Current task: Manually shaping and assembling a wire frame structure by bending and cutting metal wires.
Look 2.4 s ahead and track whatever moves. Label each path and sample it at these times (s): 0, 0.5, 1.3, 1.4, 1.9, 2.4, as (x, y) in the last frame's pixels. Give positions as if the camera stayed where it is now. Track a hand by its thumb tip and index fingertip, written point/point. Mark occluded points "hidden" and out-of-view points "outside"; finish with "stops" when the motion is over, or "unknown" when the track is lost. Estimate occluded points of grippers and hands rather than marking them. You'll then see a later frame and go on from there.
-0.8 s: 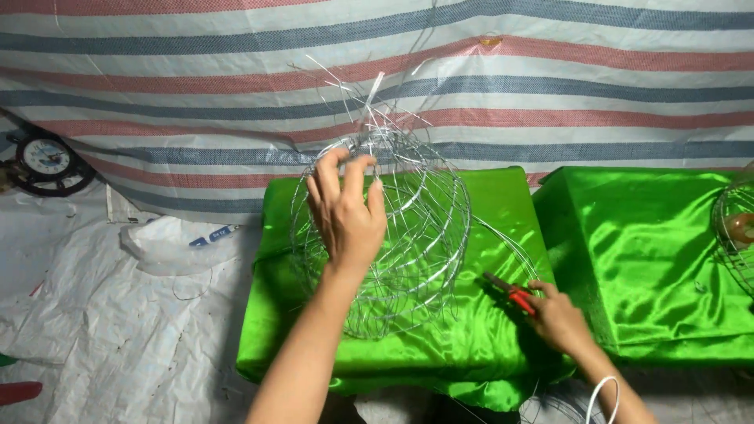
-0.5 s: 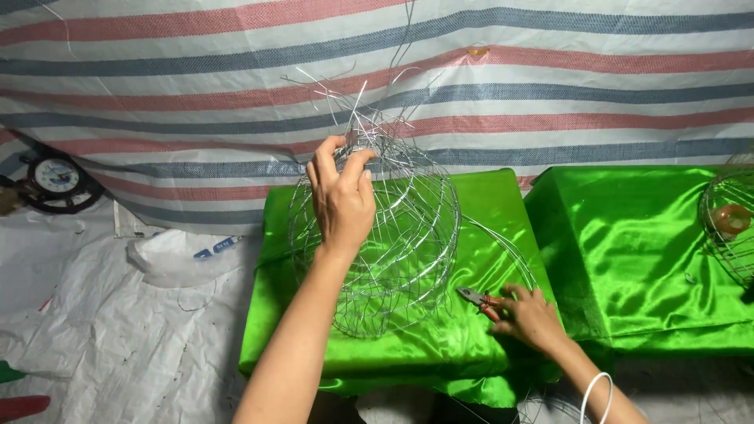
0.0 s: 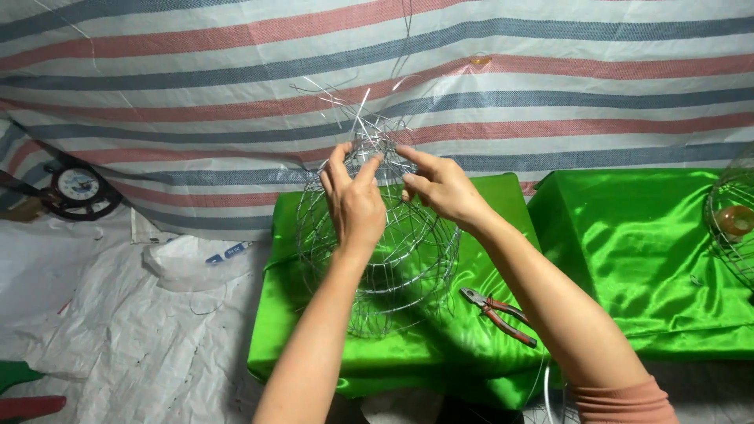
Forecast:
left hand: (364, 178)/(379, 166) (377, 187)/(378, 176) (352, 153)/(372, 147) (370, 136)/(384, 130) (399, 153)/(403, 146) (404, 150)/(394, 134)
right hand: (409, 178)/(399, 151) (393, 168)/(386, 147) (400, 157)/(388, 170) (400, 163)/(391, 176) (397, 159)/(398, 185) (426, 131)/(422, 118)

